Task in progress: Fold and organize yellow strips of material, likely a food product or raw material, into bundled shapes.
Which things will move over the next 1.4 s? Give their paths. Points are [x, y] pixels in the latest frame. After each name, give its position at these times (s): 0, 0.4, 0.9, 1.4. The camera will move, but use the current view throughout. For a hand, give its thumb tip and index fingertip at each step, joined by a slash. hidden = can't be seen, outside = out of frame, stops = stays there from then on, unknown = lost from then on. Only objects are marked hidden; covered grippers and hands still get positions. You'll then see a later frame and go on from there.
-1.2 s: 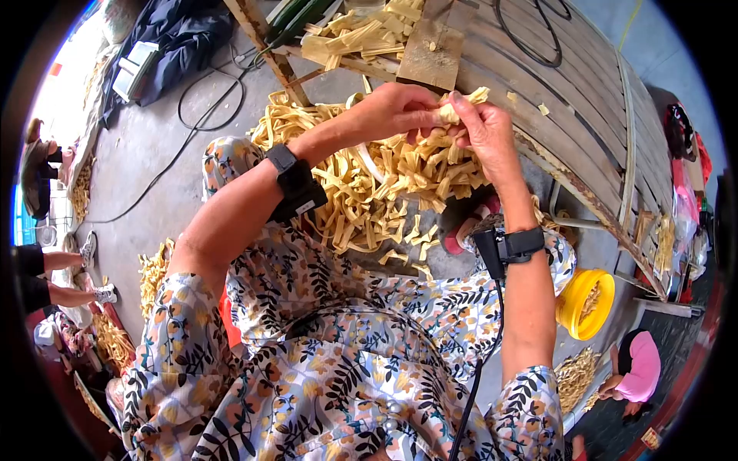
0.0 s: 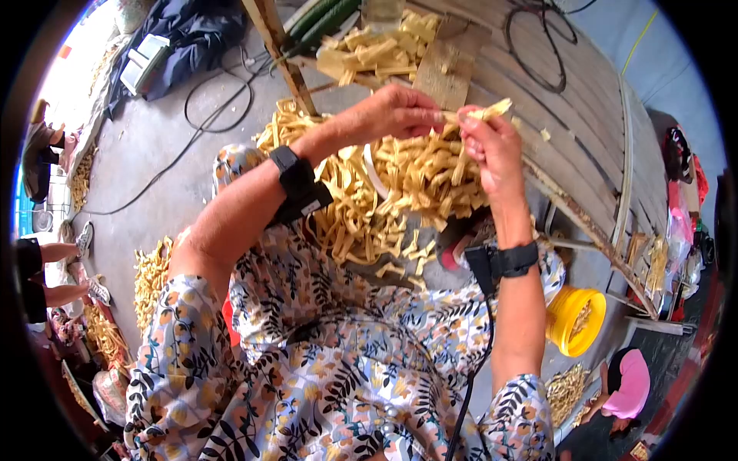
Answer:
yellow tofu skin strip: [459, 118] [471, 53] [468, 46] [465, 43]
left hand: [442, 118]/[438, 131] [441, 48]/[440, 57] [441, 37]/[439, 41] [440, 37]/[438, 38]
right hand: [466, 120]/[462, 112] [496, 55]/[488, 56] [489, 49]/[483, 49] [485, 47]/[479, 50]

